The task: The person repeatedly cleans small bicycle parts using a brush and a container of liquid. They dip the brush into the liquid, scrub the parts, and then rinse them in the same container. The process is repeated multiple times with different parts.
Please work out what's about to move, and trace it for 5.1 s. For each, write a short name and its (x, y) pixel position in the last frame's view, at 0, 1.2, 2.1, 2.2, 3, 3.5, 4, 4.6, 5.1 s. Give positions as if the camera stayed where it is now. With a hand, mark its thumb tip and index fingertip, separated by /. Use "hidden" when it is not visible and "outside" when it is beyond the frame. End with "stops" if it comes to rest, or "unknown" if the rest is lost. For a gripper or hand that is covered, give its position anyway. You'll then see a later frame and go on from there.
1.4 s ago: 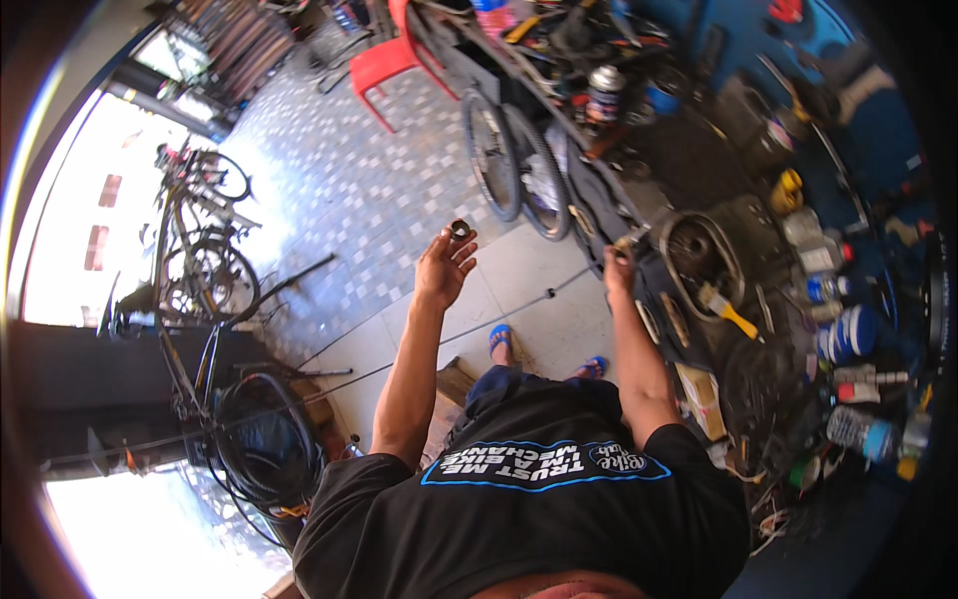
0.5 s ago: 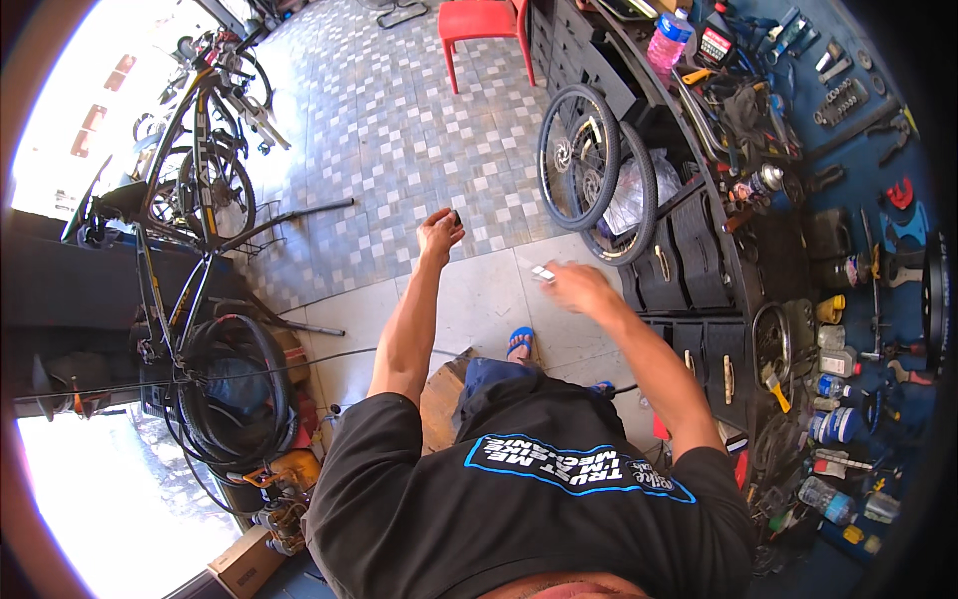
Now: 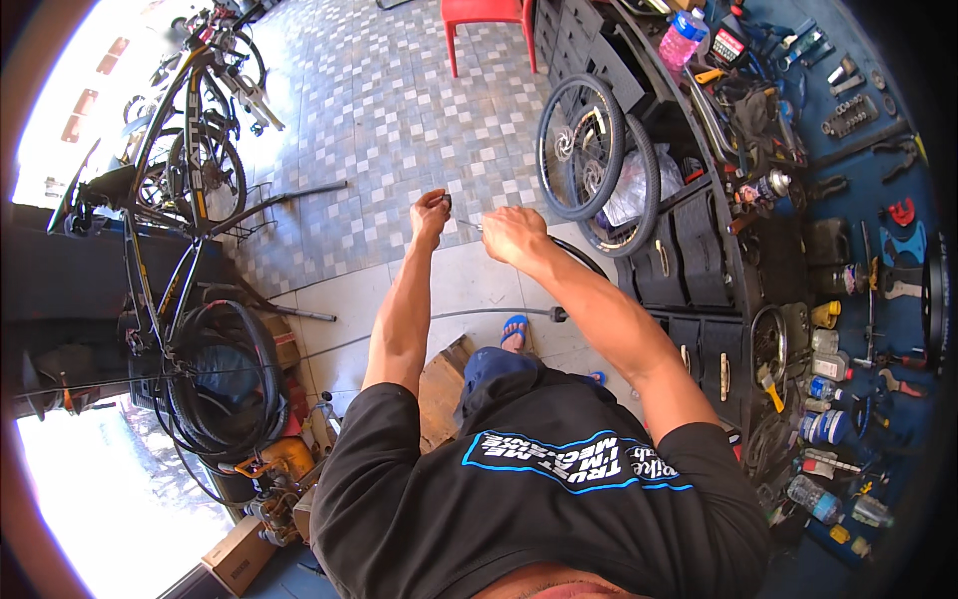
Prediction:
air blow gun with hose: (485, 228) (500, 222) (490, 227) (483, 226) (488, 261) (502, 246) (501, 257) (480, 255) (508, 253)
left hand: (445, 202)/(444, 191) (462, 217)/(459, 198) (434, 201)/(442, 198) (433, 203)/(440, 199) (428, 203)/(440, 204) (434, 204)/(450, 204) (458, 235)/(456, 222) (470, 252)/(473, 236) (467, 248)/(464, 235)
right hand: (487, 234)/(496, 234) (501, 227)/(513, 225) (489, 237)/(498, 238) (488, 236)/(494, 237) (488, 263)/(502, 262) (497, 253)/(509, 253) (504, 261)/(515, 262) (483, 257)/(493, 254) (503, 253)/(517, 250)

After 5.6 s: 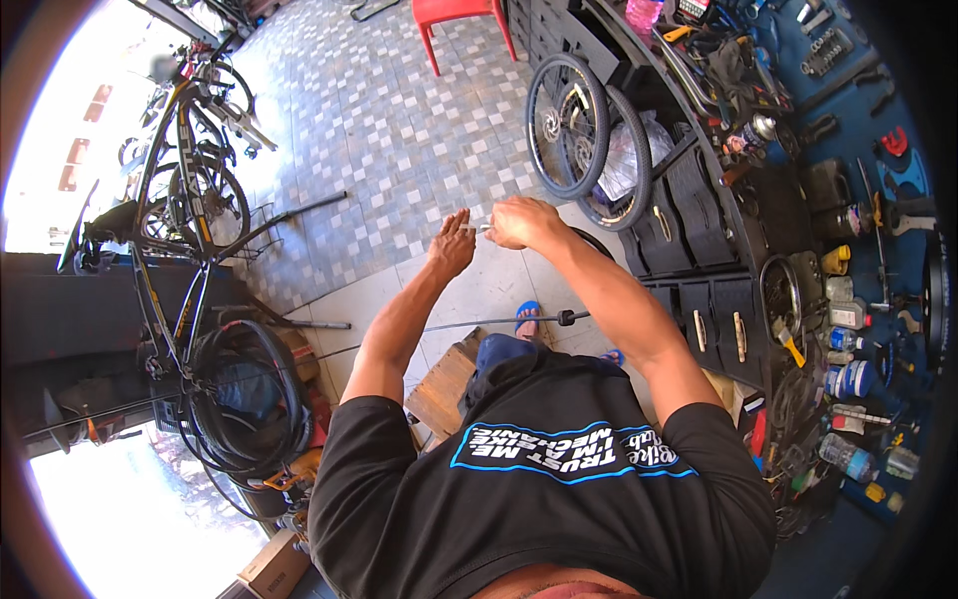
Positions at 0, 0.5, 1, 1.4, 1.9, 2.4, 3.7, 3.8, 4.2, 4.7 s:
small round metal hub part: hidden hidden (683, 218) (766, 259) (790, 244) hidden (801, 294) (801, 293) (782, 290) (784, 295)
air blow gun with hose: (488, 228) (577, 221) (724, 267) (722, 258) (716, 277) stops
yellow-handled brush: (789, 343) (789, 343) (789, 343) (789, 343) (789, 343) (789, 343) (783, 340) (780, 340) (799, 325) (798, 340)
left hand: (471, 241)/(468, 224) (491, 236)/(487, 222) (676, 217)/(688, 206) (762, 266)/(766, 236) (790, 253)/(795, 234) (803, 286)/(816, 282) (800, 292)/(804, 289) (799, 292)/(803, 288) (783, 292)/(781, 288) (785, 294)/(786, 290)
right hand: (490, 235)/(505, 229) (572, 234)/(584, 230) (709, 258)/(712, 260) (702, 248)/(704, 250) (701, 329)/(698, 324) (785, 366)/(784, 358) (784, 340)/(788, 339) (782, 338)/(787, 338) (809, 321)/(798, 324) (808, 324)/(796, 328)

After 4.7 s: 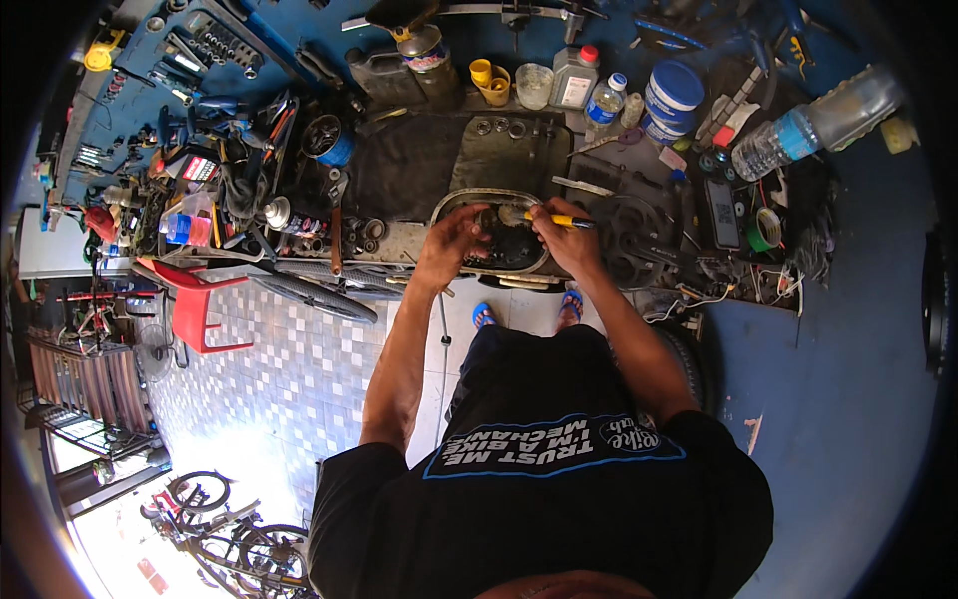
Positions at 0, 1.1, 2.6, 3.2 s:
left hand: (478, 226)/(483, 210) (479, 218)/(484, 199) (468, 201)/(485, 217) (470, 194)/(488, 192)

